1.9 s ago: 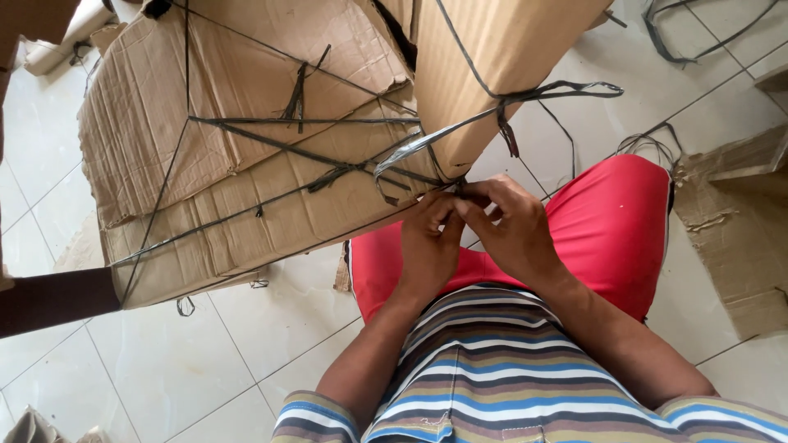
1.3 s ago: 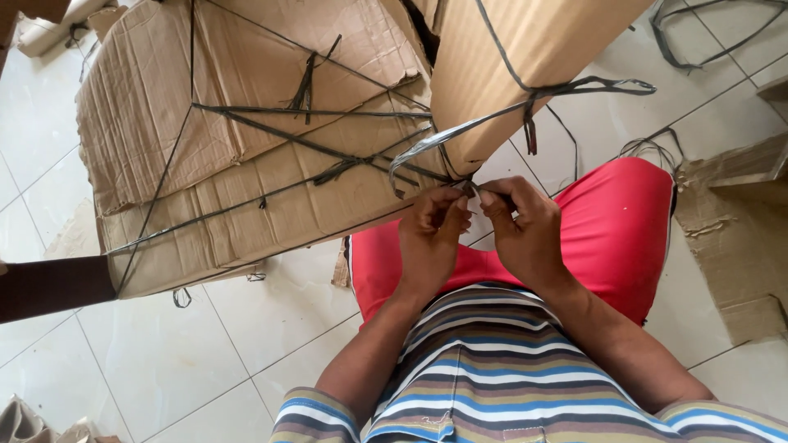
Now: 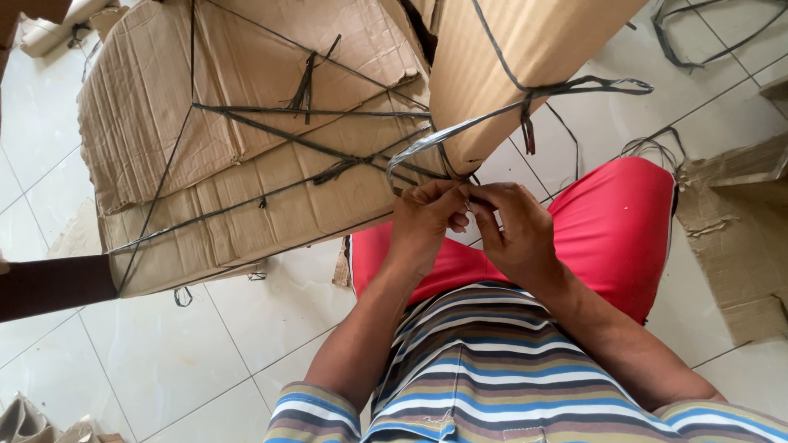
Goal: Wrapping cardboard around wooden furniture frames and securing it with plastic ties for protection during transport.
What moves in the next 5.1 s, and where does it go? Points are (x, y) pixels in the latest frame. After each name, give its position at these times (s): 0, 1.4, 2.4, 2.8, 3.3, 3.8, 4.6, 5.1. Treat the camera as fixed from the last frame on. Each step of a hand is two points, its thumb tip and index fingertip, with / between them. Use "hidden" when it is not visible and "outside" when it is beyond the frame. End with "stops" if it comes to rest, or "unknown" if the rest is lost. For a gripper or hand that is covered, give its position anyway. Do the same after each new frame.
left hand: (469, 191)/(472, 194) (470, 186)/(469, 188) (459, 188)/(449, 191) (463, 191)/(447, 181) (464, 191)/(450, 178) (464, 194)/(446, 183) stops
right hand: (477, 199)/(474, 190) (480, 177)/(483, 174) (476, 188)/(487, 172) (478, 190)/(478, 177) (476, 194)/(482, 177) (474, 192)/(467, 175) (478, 190)/(479, 185) (482, 190)/(484, 179)

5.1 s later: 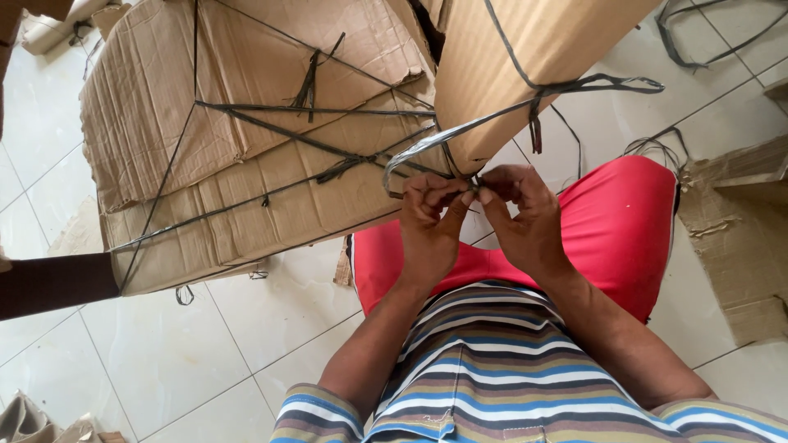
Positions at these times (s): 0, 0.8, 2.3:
short grey plastic tie: (475, 183) (474, 182) (496, 150)
left hand: (469, 195)/(445, 184) (465, 190)/(441, 177) (379, 207)/(340, 170)
right hand: (486, 191)/(488, 179) (486, 177)/(493, 181) (476, 167)/(483, 165)

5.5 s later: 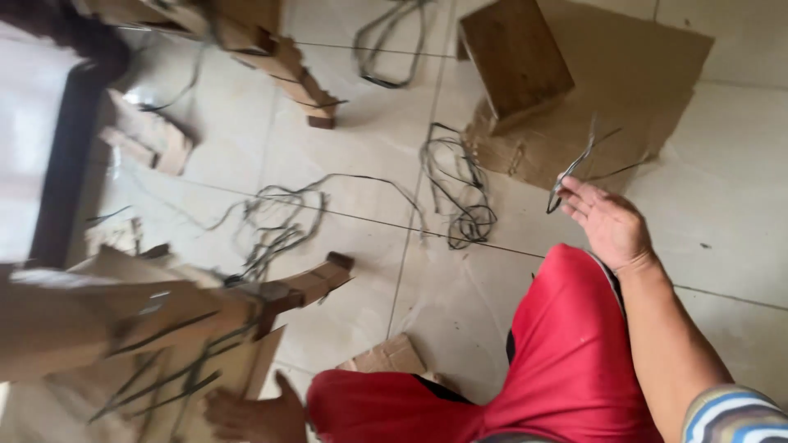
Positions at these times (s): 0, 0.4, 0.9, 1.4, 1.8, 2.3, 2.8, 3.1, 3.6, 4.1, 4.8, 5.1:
short grey plastic tie: (571, 169) (374, 359) hidden hidden outside outside outside outside outside outside outside outside
left hand: (281, 377)/(217, 393) outside/(314, 377) unknown
right hand: (599, 195)/(574, 182) (460, 401)/(405, 399) unknown

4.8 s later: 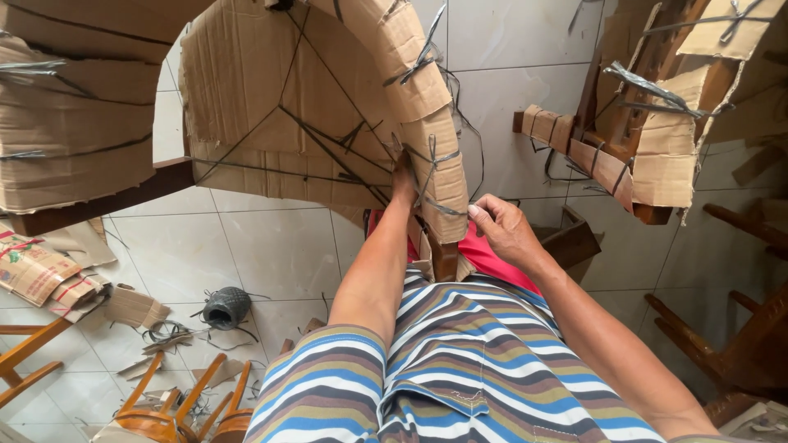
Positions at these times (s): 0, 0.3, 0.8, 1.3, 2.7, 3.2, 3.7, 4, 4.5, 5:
short grey plastic tie: (437, 207) (431, 220) (433, 233) (368, 224) (427, 209) (434, 212) (437, 217) stops
left hand: (408, 156)/(412, 160) (371, 183)/(385, 189) (437, 238)/(438, 229) (330, 204)/(348, 194) (391, 178)/(396, 170) (388, 171)/(384, 165) (400, 161)/(392, 166) (402, 155)/(401, 161) (397, 152)/(380, 149) (392, 164)/(393, 161)
right hand: (469, 210)/(470, 223) (458, 220)/(460, 226) (437, 221)/(440, 224) (414, 259)/(405, 249) (458, 220)/(464, 224) stops

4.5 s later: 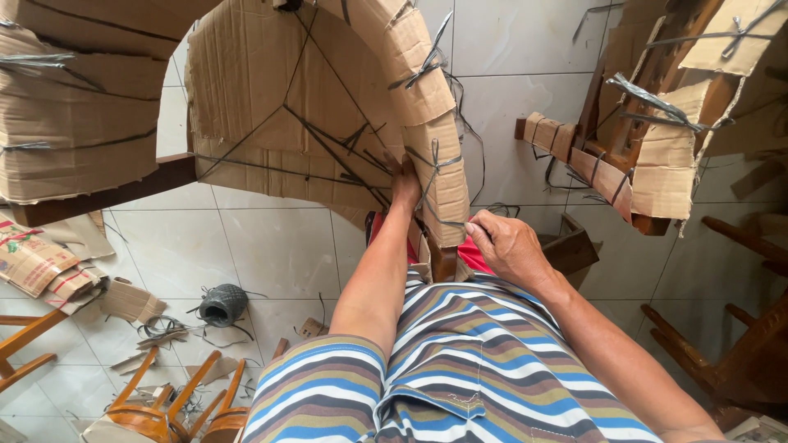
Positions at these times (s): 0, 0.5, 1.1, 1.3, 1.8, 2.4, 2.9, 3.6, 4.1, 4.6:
short grey plastic tie: (443, 221) (445, 220) (446, 220) (447, 223) (455, 224) (449, 221) (431, 230) (433, 228) (432, 224) (467, 176)
left hand: (405, 154)/(387, 151) (398, 166)/(400, 163) (409, 164)/(409, 163) (410, 163)/(410, 159) (422, 134)/(421, 145) (423, 131)/(417, 144) (386, 142)/(383, 153) (427, 125)/(421, 137) (405, 138)/(401, 147) (494, 188)/(491, 170)
right hand: (468, 226)/(472, 233) (468, 224)/(470, 232) (469, 223)/(471, 230) (471, 222)/(471, 230) (491, 212)/(487, 221) (478, 183)/(472, 194) (456, 162)/(458, 138) (444, 153)/(445, 133) (447, 156)/(437, 163) (462, 163)/(451, 169)

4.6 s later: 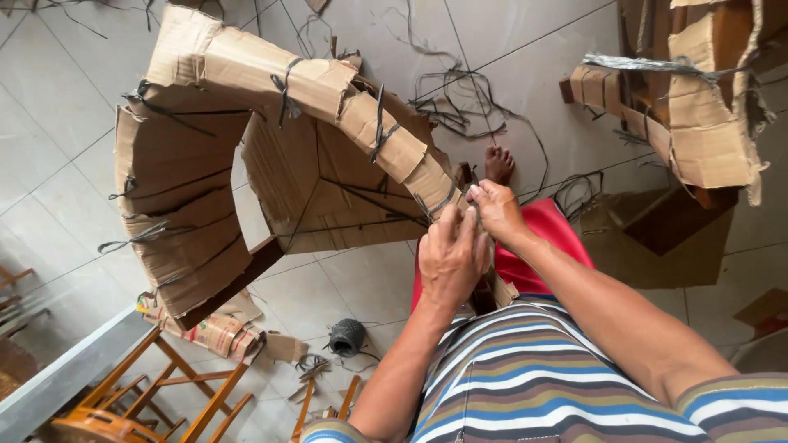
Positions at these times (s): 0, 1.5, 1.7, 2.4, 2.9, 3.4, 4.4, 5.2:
short grey plastic tie: (469, 209) (461, 261) (458, 263) (447, 268) (448, 255) (464, 255) (446, 260) (450, 260)
left hand: (481, 228)/(472, 212) (454, 251)/(455, 248) (455, 253)/(458, 250) (456, 260)/(463, 261) (455, 255)/(459, 262) (454, 256)/(457, 254) (449, 266)/(426, 239) (442, 263)/(439, 257)
right hand: (472, 186)/(464, 196) (469, 263)/(466, 261) (457, 271)/(457, 268) (442, 268)/(450, 268) (458, 270)/(446, 258) (477, 251)/(480, 253) (458, 256)/(449, 261) (457, 259)/(458, 259)

